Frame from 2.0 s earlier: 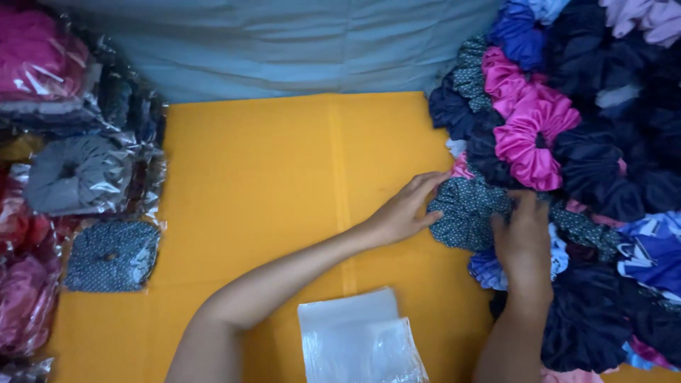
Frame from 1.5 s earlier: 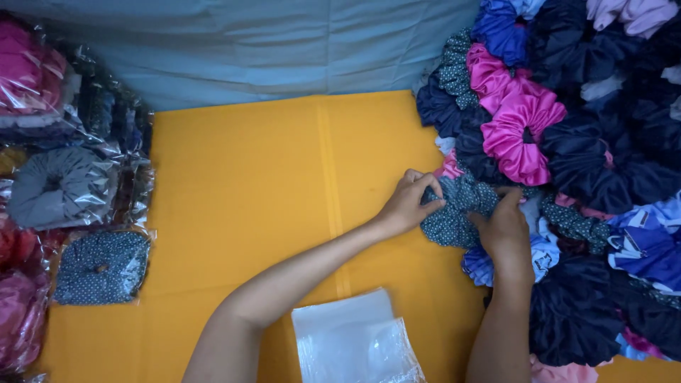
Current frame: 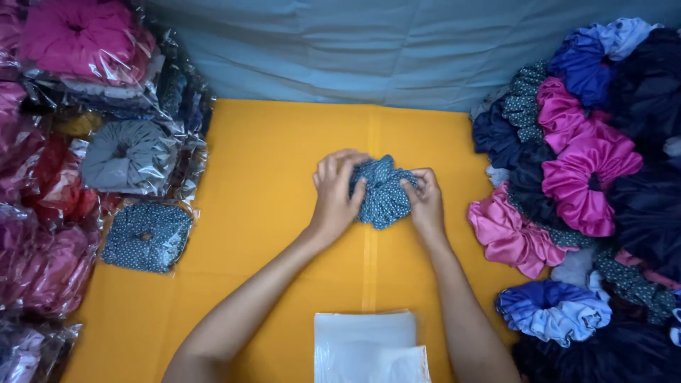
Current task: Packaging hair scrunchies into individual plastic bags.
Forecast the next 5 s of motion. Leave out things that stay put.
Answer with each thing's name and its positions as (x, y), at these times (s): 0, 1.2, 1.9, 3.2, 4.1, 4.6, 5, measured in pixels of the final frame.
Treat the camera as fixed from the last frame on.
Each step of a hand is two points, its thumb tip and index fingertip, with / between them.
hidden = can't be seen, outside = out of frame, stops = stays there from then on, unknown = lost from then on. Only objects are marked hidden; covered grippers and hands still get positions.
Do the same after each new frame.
left hand: (364, 181)/(366, 159) (364, 216)/(374, 203) (369, 217)/(374, 207) (361, 214)/(365, 208) (366, 208)/(365, 202) (368, 216)/(364, 209) (365, 216)/(364, 207)
right hand: (403, 181)/(410, 174) (378, 222)/(378, 202) (382, 228)/(381, 218) (376, 224)/(380, 217) (379, 224)/(375, 210) (392, 217)/(392, 217) (385, 219)/(384, 213)

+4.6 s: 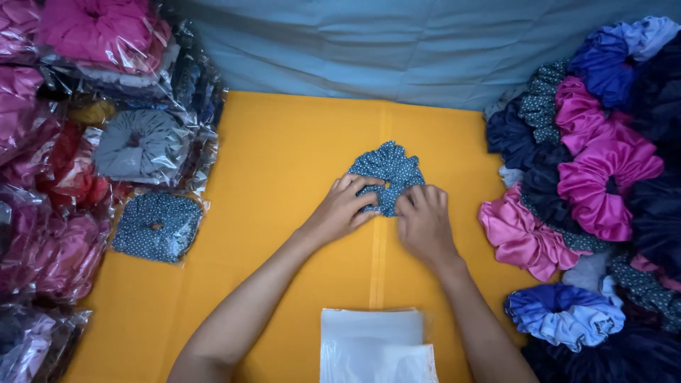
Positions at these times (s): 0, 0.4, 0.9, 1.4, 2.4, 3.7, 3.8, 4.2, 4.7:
left hand: (378, 213)/(374, 206) (375, 213)/(374, 204) (367, 216)/(377, 196) (374, 211)/(377, 207) (374, 209)/(373, 202) (374, 210)/(375, 206) (374, 210)/(376, 207) (372, 209)/(380, 193) (374, 208)/(379, 196)
right hand: (402, 215)/(402, 215) (395, 217)/(394, 211) (380, 222)/(379, 210) (375, 224)/(381, 208) (397, 211)/(398, 209) (406, 210)/(403, 207) (408, 208)/(405, 209) (390, 216)/(386, 203) (387, 220)/(401, 208)

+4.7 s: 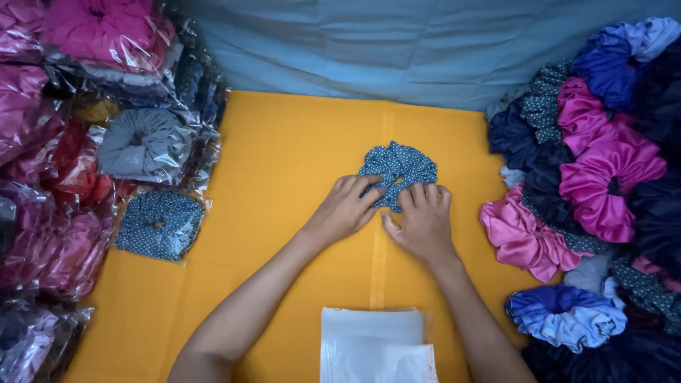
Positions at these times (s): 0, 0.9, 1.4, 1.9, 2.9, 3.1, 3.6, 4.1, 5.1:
right hand: (389, 219)/(403, 207) (399, 218)/(398, 208) (397, 211)/(397, 205) (391, 217)/(388, 202) (398, 220)/(397, 203) (391, 215)/(390, 204) (402, 219)/(396, 207) (410, 206)/(412, 207) (382, 221)/(385, 202)

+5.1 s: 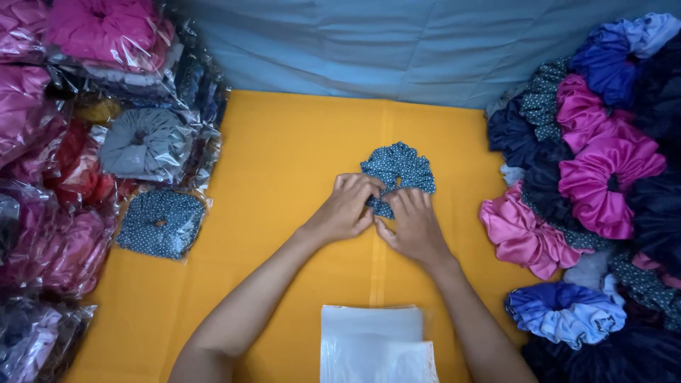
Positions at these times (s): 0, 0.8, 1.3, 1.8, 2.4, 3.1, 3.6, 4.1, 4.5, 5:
left hand: (371, 211)/(379, 199) (367, 202)/(372, 194) (381, 214)/(378, 209) (375, 203)/(370, 200) (371, 200)/(377, 197) (377, 204)/(373, 199) (374, 208)/(383, 199) (370, 197)/(379, 182) (375, 203)/(387, 197) (371, 194)/(379, 193)
right hand: (381, 220)/(383, 201) (392, 213)/(386, 198) (403, 214)/(403, 210) (405, 209)/(402, 205) (396, 212)/(394, 209) (381, 217)/(390, 205) (397, 207)/(401, 206) (406, 210)/(407, 212) (399, 212)/(403, 198) (409, 213)/(410, 202)

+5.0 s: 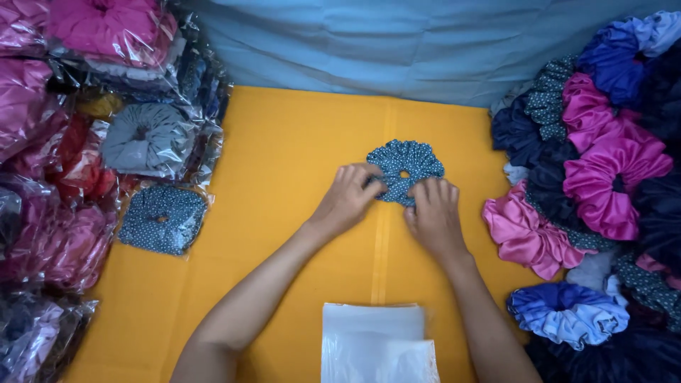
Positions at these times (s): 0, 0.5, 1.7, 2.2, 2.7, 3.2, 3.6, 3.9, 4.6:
left hand: (374, 190)/(382, 189) (386, 205)/(385, 194) (376, 213)/(391, 188) (372, 201)/(383, 191) (371, 201)/(381, 199) (378, 197)/(376, 193) (383, 199)/(385, 200) (387, 201)/(385, 193) (375, 195)/(375, 196)
right hand: (412, 210)/(412, 199) (407, 203)/(409, 199) (403, 216)/(400, 212) (416, 214)/(408, 212) (397, 220)/(408, 206) (412, 217)/(418, 208) (404, 202)/(412, 204) (396, 221)/(407, 203) (419, 212)/(417, 201)

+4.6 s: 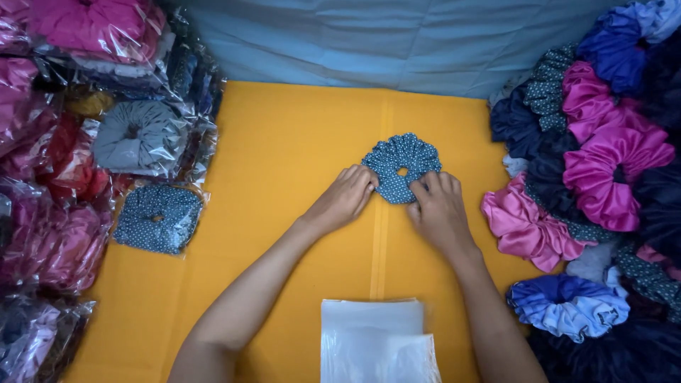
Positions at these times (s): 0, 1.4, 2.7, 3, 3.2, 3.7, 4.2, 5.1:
teal polka-dot scrunchie: (402, 170) (396, 177) (398, 176) (394, 177) (395, 194) stops
left hand: (372, 189)/(372, 190) (367, 209)/(388, 210) (383, 201)/(386, 174) (382, 201)/(382, 174) (375, 194)/(384, 161) (378, 211)/(380, 178) (386, 203)/(390, 192) (375, 236)/(370, 207)
right hand: (416, 205)/(415, 195) (399, 210)/(399, 207) (397, 204)/(386, 168) (394, 207)/(388, 170) (415, 200)/(402, 179) (384, 213)/(383, 172) (398, 204)/(385, 180) (384, 235)/(391, 211)

